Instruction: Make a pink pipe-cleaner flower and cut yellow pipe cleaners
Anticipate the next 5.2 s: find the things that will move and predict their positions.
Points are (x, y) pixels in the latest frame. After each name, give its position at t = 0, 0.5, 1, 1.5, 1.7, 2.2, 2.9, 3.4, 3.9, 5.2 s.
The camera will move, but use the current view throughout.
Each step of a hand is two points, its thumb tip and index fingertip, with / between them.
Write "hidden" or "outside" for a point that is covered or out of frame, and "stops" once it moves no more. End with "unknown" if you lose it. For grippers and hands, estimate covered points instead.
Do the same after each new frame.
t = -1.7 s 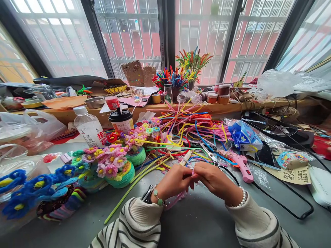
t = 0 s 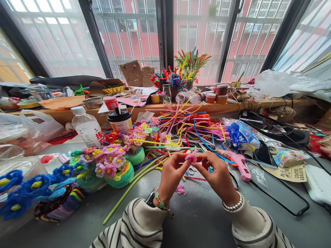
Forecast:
right hand: (195, 164)/(194, 161) (196, 163)/(192, 161) (195, 163)/(193, 163) (195, 163)/(193, 167) (196, 164)/(194, 170) (200, 158)/(199, 168) (196, 161)/(197, 171) (196, 165)/(193, 167) (204, 162)/(198, 173) (198, 165)/(197, 167)

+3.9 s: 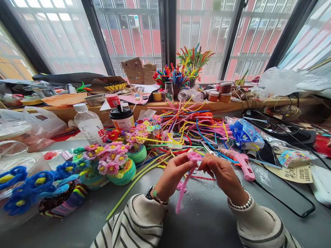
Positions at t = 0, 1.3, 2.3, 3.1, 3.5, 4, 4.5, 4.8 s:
pink pipe-cleaner flower: (193, 160) (196, 160) (196, 161) (197, 165) (195, 162) stops
left hand: (196, 163)/(200, 157) (196, 163)/(198, 156) (198, 162)/(201, 160) (202, 167)/(201, 168) (199, 165)/(200, 161) (195, 162)/(200, 157) (197, 163)/(197, 160) (197, 165)/(198, 162)
right hand: (208, 161)/(201, 171) (201, 164)/(200, 165) (201, 163)/(199, 168) (202, 165)/(203, 172) (201, 160)/(200, 169) (198, 164)/(197, 162) (198, 165)/(198, 171) (198, 168)/(199, 169)

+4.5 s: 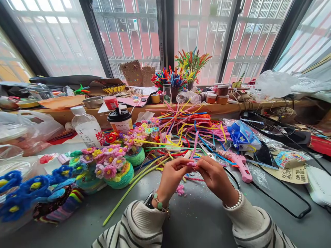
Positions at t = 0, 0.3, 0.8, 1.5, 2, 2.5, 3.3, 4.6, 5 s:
pink pipe-cleaner flower: (192, 163) (193, 164) (194, 166) (193, 163) (187, 159) (186, 157) (173, 149) (179, 148) (178, 146)
small metal scissors: hidden hidden hidden hidden hidden hidden (190, 168) (197, 158) (194, 159)
left hand: (195, 166)/(195, 162) (195, 167)/(196, 164) (196, 169)/(194, 168) (196, 168)/(196, 160) (189, 161)/(192, 160) (190, 161)/(193, 162) (174, 151)/(178, 151) (181, 155)/(181, 152) (180, 155)/(180, 152)
right hand: (196, 168)/(196, 173) (195, 171)/(197, 171) (196, 167)/(195, 173) (205, 158)/(200, 153) (190, 174)/(190, 188) (190, 169)/(187, 184) (199, 161)/(199, 167) (195, 162)/(196, 163) (191, 164)/(192, 167)

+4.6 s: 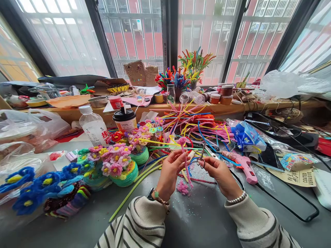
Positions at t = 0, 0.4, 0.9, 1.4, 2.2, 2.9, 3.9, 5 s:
pink pipe-cleaner flower: (183, 147) (182, 146) (179, 145) (182, 146) (183, 145) (196, 138) (202, 141) (195, 138)
small metal scissors: (201, 158) (198, 159) (195, 166) (191, 182) (189, 181) (198, 172) (201, 173) (197, 171)
left hand: (186, 155)/(186, 152) (184, 154)/(185, 152) (181, 152)/(181, 151) (183, 153)/(184, 153) (183, 153)/(183, 150) (198, 163)/(197, 171) (199, 166)/(197, 173) (194, 161)/(192, 167)
right hand: (200, 162)/(200, 163) (196, 164)/(196, 167) (193, 173)/(196, 184) (192, 193)/(190, 194) (184, 186)/(197, 190) (198, 177)/(196, 182) (205, 180)/(196, 184) (198, 178)/(200, 190)

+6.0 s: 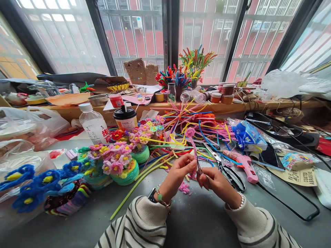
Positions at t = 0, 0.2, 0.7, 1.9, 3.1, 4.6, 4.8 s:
pink pipe-cleaner flower: (191, 137) (196, 137) (193, 135) (193, 141) (191, 144) (194, 147) (192, 148)
right hand: (201, 176)/(202, 188) (202, 176)/(202, 188) (198, 174)/(202, 187) (200, 175)/(201, 187) (204, 171)/(213, 186) (205, 176)/(206, 189) (200, 171)/(206, 189)

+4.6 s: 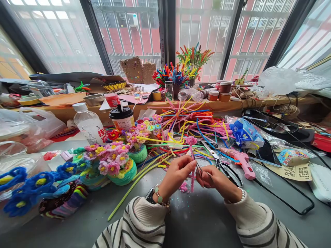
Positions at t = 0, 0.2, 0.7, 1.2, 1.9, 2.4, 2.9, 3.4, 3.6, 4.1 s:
pink pipe-cleaner flower: (191, 146) (189, 146) (189, 144) (191, 146) (188, 146) (185, 143) (184, 145) (181, 148) (186, 151) (189, 152)
small metal scissors: (199, 168) (197, 166) (197, 167) (198, 168) (196, 167) (197, 162) (199, 163) (199, 163) (201, 163) (203, 161)
left hand: (197, 161)/(193, 171) (196, 160)/(192, 170) (196, 160)/(192, 171) (197, 163)/(191, 173) (196, 161)/(192, 172) (191, 157)/(189, 165) (192, 157)/(191, 163) (187, 153)/(190, 159) (192, 157)/(191, 163) (197, 163)/(196, 168)
right hand: (202, 174)/(204, 187) (197, 169)/(204, 187) (199, 170)/(201, 186) (200, 172)/(204, 187) (195, 172)/(204, 184) (198, 168)/(200, 182) (191, 172)/(194, 178) (191, 171)/(194, 177) (191, 172)/(194, 175) (195, 167)/(194, 172)

